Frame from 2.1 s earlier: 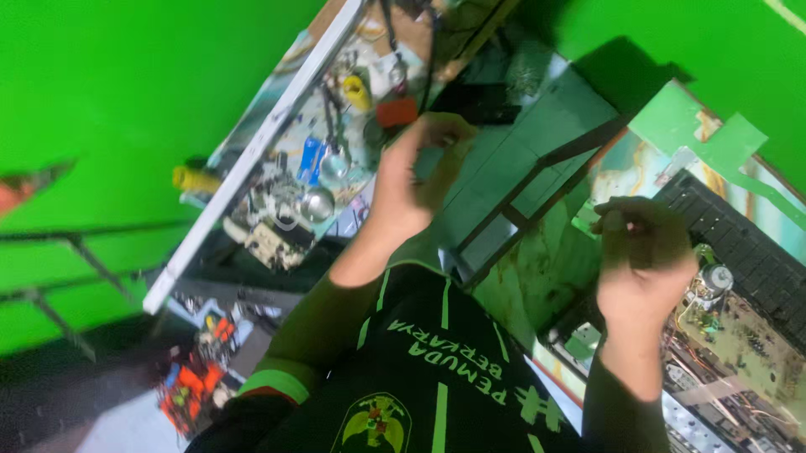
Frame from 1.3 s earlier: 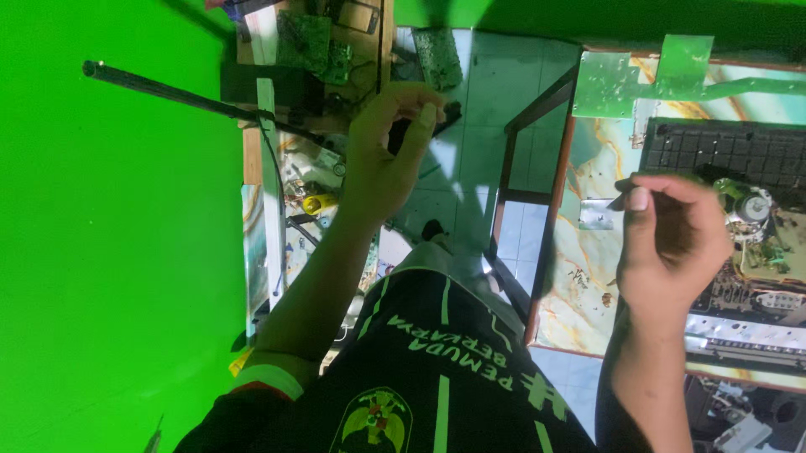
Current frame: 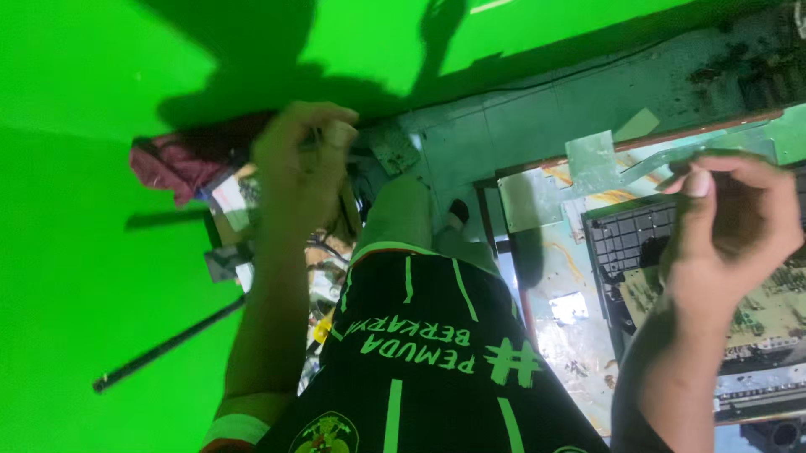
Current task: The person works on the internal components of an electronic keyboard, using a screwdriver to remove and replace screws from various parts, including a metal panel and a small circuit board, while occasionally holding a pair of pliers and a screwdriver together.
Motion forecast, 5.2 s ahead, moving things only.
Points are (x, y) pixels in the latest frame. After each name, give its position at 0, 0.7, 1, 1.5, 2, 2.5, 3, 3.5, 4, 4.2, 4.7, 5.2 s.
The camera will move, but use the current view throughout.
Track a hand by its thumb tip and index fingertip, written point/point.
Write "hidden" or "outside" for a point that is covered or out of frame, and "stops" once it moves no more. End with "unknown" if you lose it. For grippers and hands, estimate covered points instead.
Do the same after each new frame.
long flat sheet-metal panel: (655, 160) (655, 160) (655, 160) (655, 160) (655, 160) (655, 160) (655, 160) (689, 152) (667, 152) (673, 160) (700, 168) (665, 179)
left hand: (342, 129)/(341, 125) outside outside outside outside (788, 36)/(799, 47) (713, 156)/(751, 159) (615, 185)/(641, 202) (604, 168)/(620, 196) (606, 169)/(624, 201) (712, 174)/(740, 186) outside
right hand: (690, 170)/(705, 167) (739, 93)/(742, 96) outside outside outside (779, 246)/(777, 240) (683, 244)/(710, 253) (608, 217)/(644, 239) (581, 177)/(610, 188) (584, 180)/(611, 194) (661, 189)/(690, 212) outside

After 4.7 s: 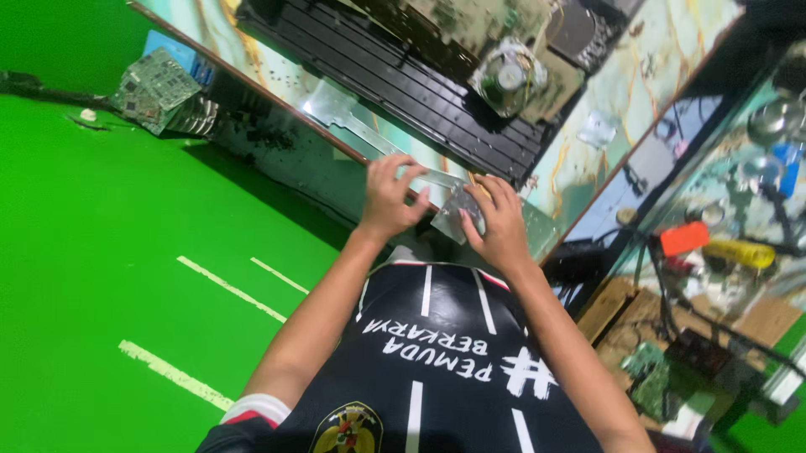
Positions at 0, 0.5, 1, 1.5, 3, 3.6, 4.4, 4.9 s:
long flat sheet-metal panel: (390, 148) (410, 156) stops
left hand: (428, 189)/(424, 168) (200, 251)/(169, 204) (161, 314)/(129, 282) (132, 312)/(121, 273) (283, 194)/(280, 188) (341, 176)/(333, 173) (374, 159)/(375, 157) (376, 163)/(376, 163)
right hand: (463, 213)/(467, 185) (395, 168)/(378, 128) (295, 191)/(277, 169) (265, 174)/(243, 155) (302, 162)/(302, 152) (352, 159)/(353, 148) (380, 152)/(389, 144) (380, 157)/(385, 160)

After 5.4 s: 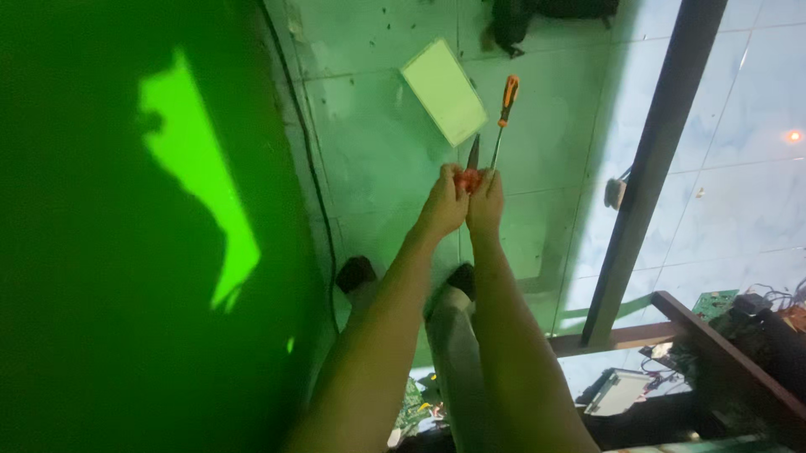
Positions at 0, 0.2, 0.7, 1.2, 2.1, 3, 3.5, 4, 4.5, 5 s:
orange-handled needle-nose pliers: (469, 176) (466, 190) (396, 226) hidden hidden hidden hidden outside outside outside
orange and black screwdriver: (502, 122) (505, 138) (428, 174) hidden hidden hidden hidden hidden outside outside
small yellow-handled screwdriver: (500, 107) (485, 102) (401, 75) hidden hidden hidden hidden outside outside outside
left hand: (464, 184)/(459, 169) (464, 203)/(449, 187) (404, 244)/(402, 231) unknown
right hand: (488, 171)/(477, 175) (479, 189)/(470, 194) (426, 248)/(413, 239) unknown

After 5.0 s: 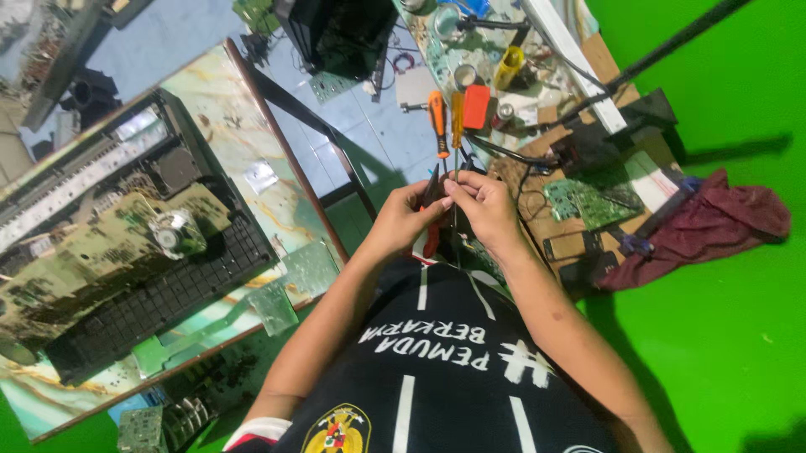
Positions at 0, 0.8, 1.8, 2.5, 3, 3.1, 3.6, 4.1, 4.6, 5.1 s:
orange-handled needle-nose pliers: (432, 208) outside outside outside outside outside outside outside outside outside
orange and black screwdriver: (443, 155) outside outside outside outside outside outside outside outside outside
small yellow-handled screwdriver: (457, 132) outside outside outside outside outside outside outside outside outside
left hand: (450, 201)/(452, 196) outside outside outside outside outside outside outside outside outside
right hand: (450, 185)/(442, 179) outside outside outside outside outside outside outside outside outside

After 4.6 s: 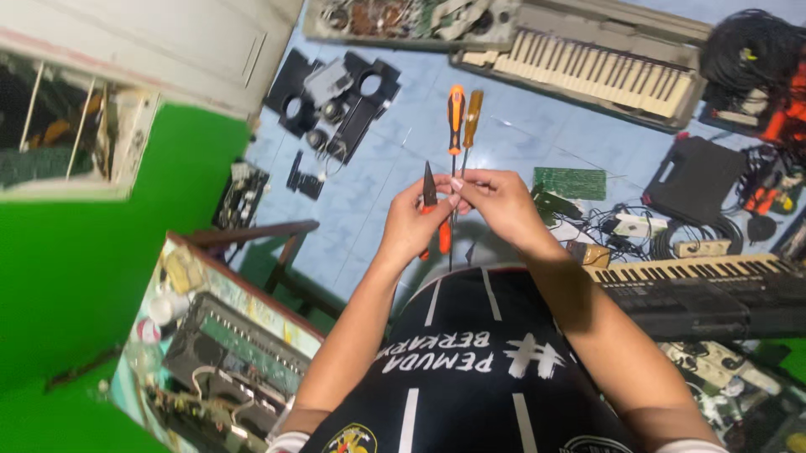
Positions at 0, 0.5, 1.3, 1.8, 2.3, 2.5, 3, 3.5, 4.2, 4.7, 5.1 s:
orange-handled needle-nose pliers: (432, 210) (326, 164) (213, 193) (161, 273) (123, 301) (112, 301) (106, 300) (131, 294) (134, 296) (120, 299) (123, 290)
orange and black screwdriver: (455, 151) (316, 103) (172, 182) (126, 270) (99, 307) (81, 313) (86, 317) (114, 313) (119, 321) (104, 332) (85, 339)
small yellow-handled screwdriver: (470, 131) (326, 81) (175, 164) (128, 258) (103, 300) (83, 309) (91, 317) (148, 285) (160, 295) stops
left hand: (455, 200)/(454, 182) (334, 141)/(332, 128) (206, 179)/(190, 176) (151, 262)/(143, 262) (108, 292)/(107, 292) (95, 298)/(101, 295) (93, 292)/(90, 303) (116, 292)/(120, 297) (121, 301)/(122, 304) (102, 308)/(105, 310) (96, 321)/(96, 323)
right hand: (458, 185)/(451, 180) (334, 133)/(332, 135) (204, 175)/(207, 182) (148, 259)/(157, 262) (113, 294)/(122, 295) (88, 302)/(105, 298) (89, 300)/(104, 301) (154, 274)/(150, 271) (139, 279)/(144, 277) (121, 281)/(140, 283) (96, 285)/(138, 283)

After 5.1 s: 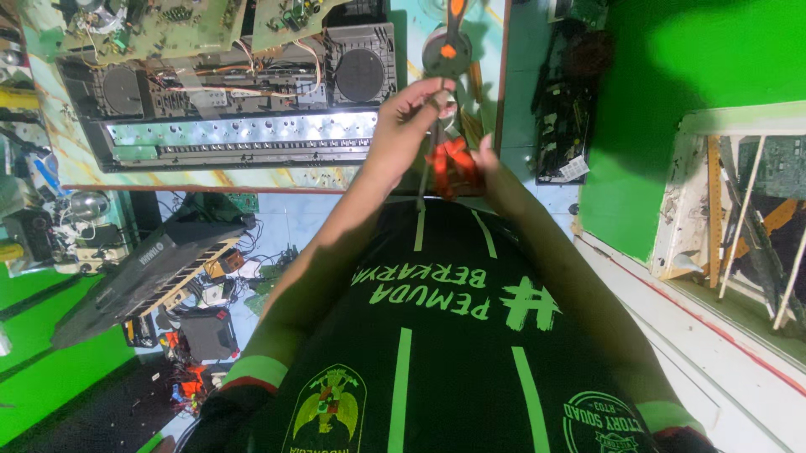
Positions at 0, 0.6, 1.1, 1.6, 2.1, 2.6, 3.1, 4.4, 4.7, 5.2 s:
orange-handled needle-nose pliers: (447, 148) (483, 130) (470, 137) (339, 168) (134, 256) (71, 256) (46, 202) (16, 170) outside hidden
orange and black screwdriver: (448, 53) (397, 59) (397, 83) (265, 134) (94, 280) (47, 279) (18, 209) (17, 150) (18, 170) (73, 176)
left hand: (440, 102)/(450, 87) (401, 98)/(414, 93) (391, 117)/(404, 111) (275, 165)/(289, 161) (120, 300)/(129, 293) (72, 289)/(77, 281) (40, 216)/(48, 209) (21, 184)/(37, 175) outside outside/(9, 175)
right hand: (486, 137)/(436, 165) (511, 124)/(479, 133) (490, 132)/(476, 143) (356, 168)/(341, 166) (149, 260)/(140, 257) (78, 260)/(81, 255) (56, 203)/(55, 204) (19, 183)/(21, 162) (5, 184)/(14, 180) (60, 170)/(65, 176)

